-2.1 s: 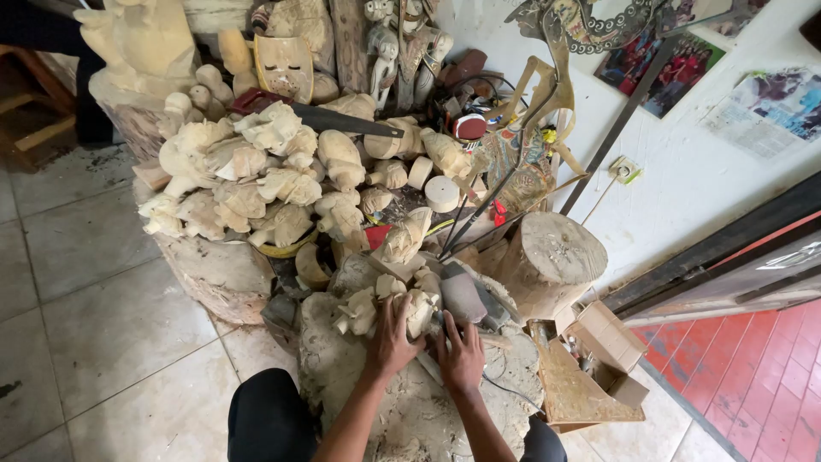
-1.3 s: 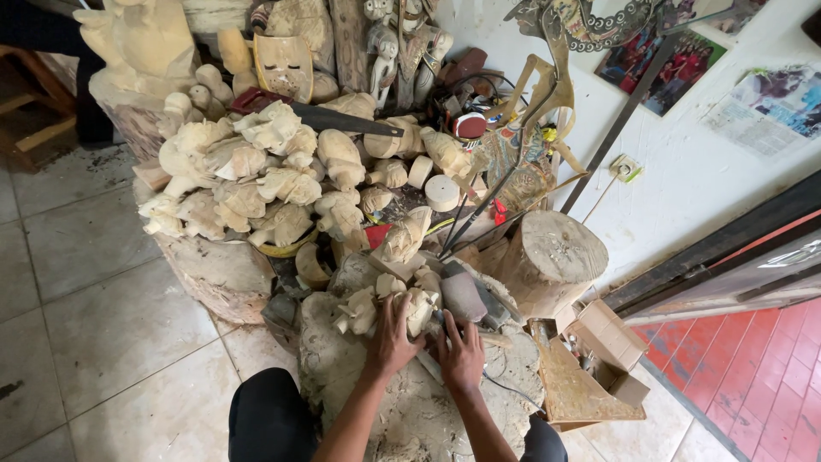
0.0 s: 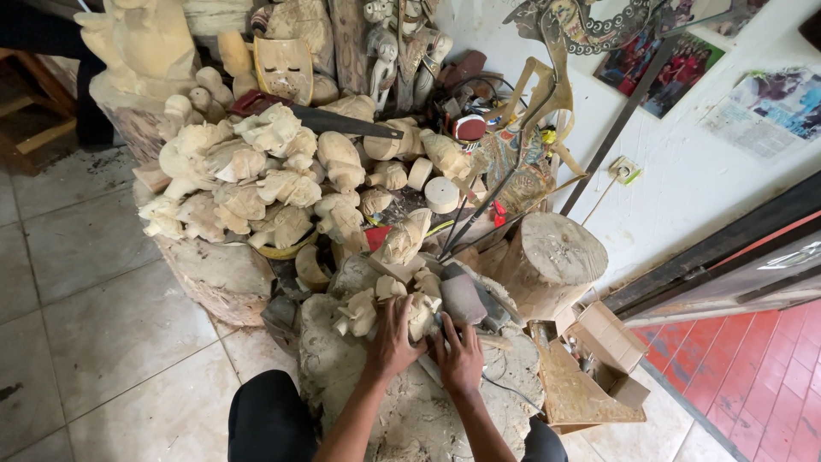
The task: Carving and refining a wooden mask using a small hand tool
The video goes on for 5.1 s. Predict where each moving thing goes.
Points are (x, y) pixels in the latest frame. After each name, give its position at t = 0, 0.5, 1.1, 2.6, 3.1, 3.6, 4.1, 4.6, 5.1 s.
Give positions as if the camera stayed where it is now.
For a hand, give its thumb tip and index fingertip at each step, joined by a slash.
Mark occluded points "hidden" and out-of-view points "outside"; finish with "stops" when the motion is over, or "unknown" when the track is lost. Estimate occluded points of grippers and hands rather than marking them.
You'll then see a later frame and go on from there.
left hand: (425, 337)/(412, 294) (423, 339)/(403, 290) (419, 336)/(404, 293) (427, 343)/(402, 291) (423, 343)/(404, 292) (423, 341)/(403, 289) (417, 336)/(407, 293) (414, 330)/(417, 294) (400, 324)/(413, 292)

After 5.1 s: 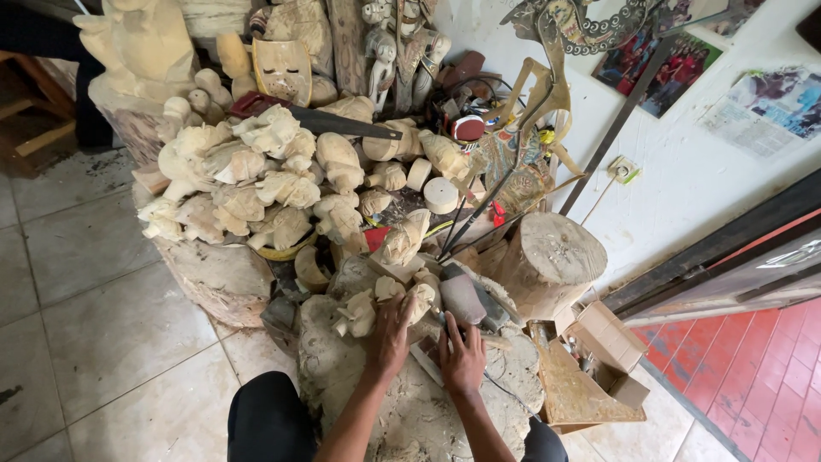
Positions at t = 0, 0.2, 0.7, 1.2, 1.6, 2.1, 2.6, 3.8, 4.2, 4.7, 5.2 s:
left hand: (400, 325)/(413, 293) (403, 327)/(416, 294) (406, 324)/(417, 294) (420, 326)/(405, 293) stops

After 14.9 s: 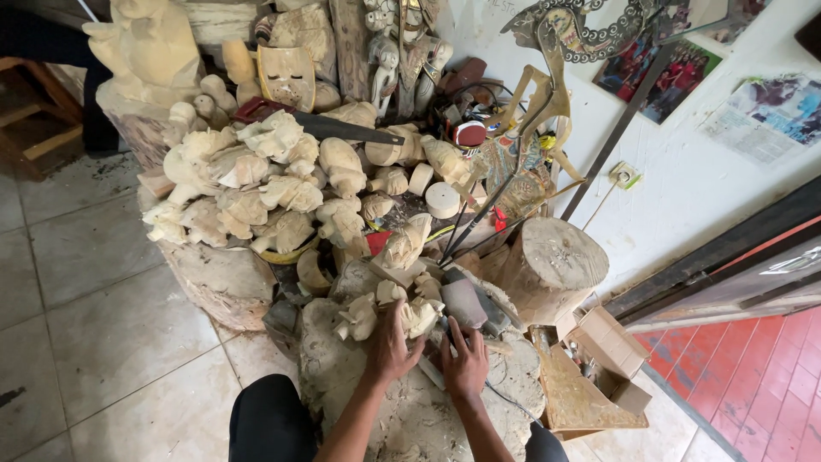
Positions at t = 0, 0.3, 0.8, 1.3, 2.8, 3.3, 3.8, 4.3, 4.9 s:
left hand: (422, 336)/(401, 299) (421, 335)/(400, 298) (422, 336)/(400, 298) (423, 333)/(401, 298) (422, 335)/(407, 301) (425, 334)/(408, 301) (419, 334)/(417, 303) (413, 333)/(410, 301) (404, 326)/(406, 299)

